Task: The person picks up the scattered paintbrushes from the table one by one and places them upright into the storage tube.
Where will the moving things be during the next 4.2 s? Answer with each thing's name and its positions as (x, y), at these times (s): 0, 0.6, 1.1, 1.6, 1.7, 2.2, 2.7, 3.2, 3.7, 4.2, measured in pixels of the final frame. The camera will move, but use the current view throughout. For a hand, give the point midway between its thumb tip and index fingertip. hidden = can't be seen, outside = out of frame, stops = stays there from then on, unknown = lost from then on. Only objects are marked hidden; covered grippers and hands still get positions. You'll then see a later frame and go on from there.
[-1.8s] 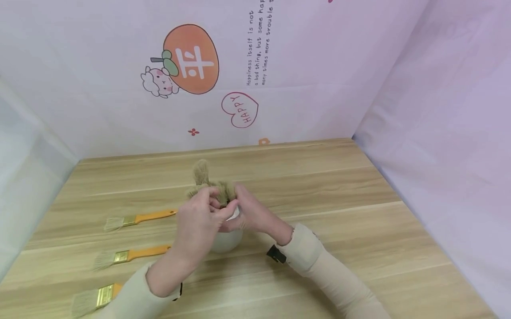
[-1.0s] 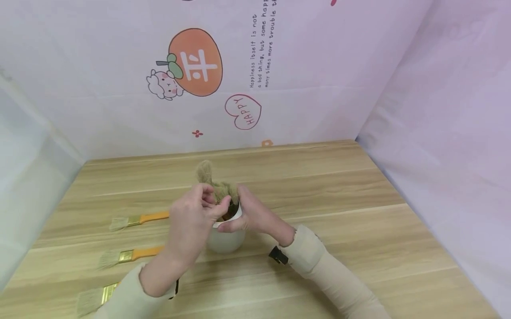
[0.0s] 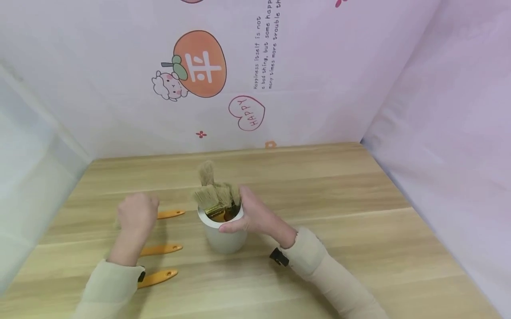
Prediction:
narrow paintbrush with orange handle: (164, 214) (164, 214) (157, 219) (151, 228) (152, 228) (149, 212) (134, 189) (129, 187) (133, 185) (144, 175)
left hand: (153, 205) (148, 215) (147, 216) (151, 222) (152, 222) (150, 210) (137, 196) (135, 194) (139, 192) (150, 185)

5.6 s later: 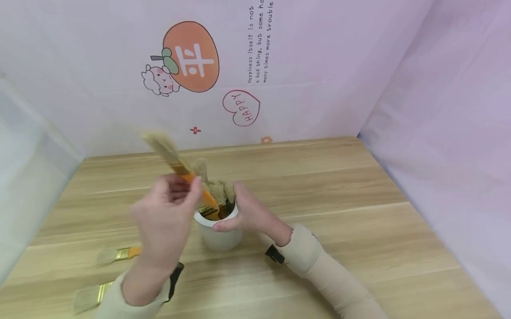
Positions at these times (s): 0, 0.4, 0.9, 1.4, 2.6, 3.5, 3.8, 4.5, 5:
narrow paintbrush with orange handle: (187, 175) (210, 182) (219, 187) (224, 200) (224, 200) hidden hidden hidden hidden
narrow paintbrush with orange handle: (130, 253) (130, 253) (130, 253) (130, 253) (130, 253) (130, 253) (119, 257) (121, 263) (92, 255)
left hand: (197, 178) (219, 188) (225, 193) (221, 193) (155, 204) (130, 250) (132, 248) (135, 251) (121, 247)

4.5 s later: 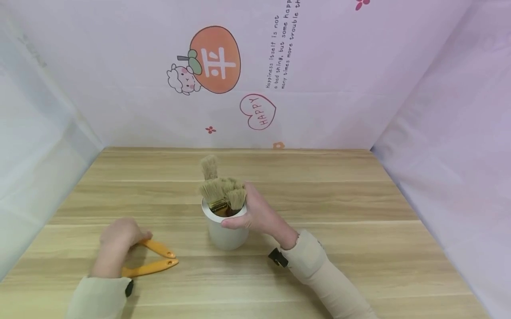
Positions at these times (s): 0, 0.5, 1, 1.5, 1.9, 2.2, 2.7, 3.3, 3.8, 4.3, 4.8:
narrow paintbrush with orange handle: (150, 244) (127, 235) (108, 221) (89, 207) (121, 190) (134, 180) (153, 168) (181, 161) (200, 174) (211, 178) (215, 180)
left hand: (146, 241) (134, 236) unknown

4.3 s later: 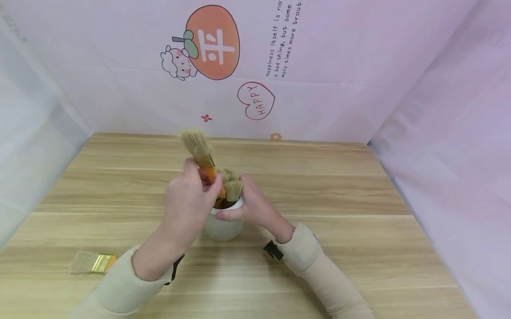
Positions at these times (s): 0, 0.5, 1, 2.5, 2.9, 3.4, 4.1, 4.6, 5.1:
narrow paintbrush with orange handle: (209, 170) (212, 172) (213, 171) (218, 179) (219, 193) stops
left hand: (216, 174) (218, 174) (219, 175) (225, 177) (221, 173) (215, 173) (209, 174) (186, 171) (158, 187)

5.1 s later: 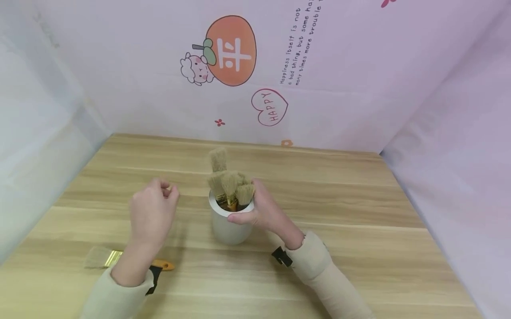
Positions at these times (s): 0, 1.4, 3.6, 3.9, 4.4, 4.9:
wide paintbrush with orange handle: (117, 260) (130, 256) (102, 223) (108, 212) (124, 186) (139, 168)
left hand: (175, 188) (133, 253) (110, 229) (115, 222) (132, 195) (149, 174)

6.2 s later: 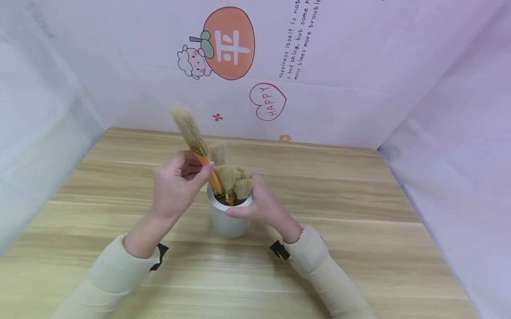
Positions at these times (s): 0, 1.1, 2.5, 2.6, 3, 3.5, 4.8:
wide paintbrush with orange handle: (202, 157) (217, 168) (222, 181) (222, 181) (224, 190) stops
left hand: (214, 164) (225, 167) (226, 170) (226, 172) (224, 178) (215, 186) (225, 192)

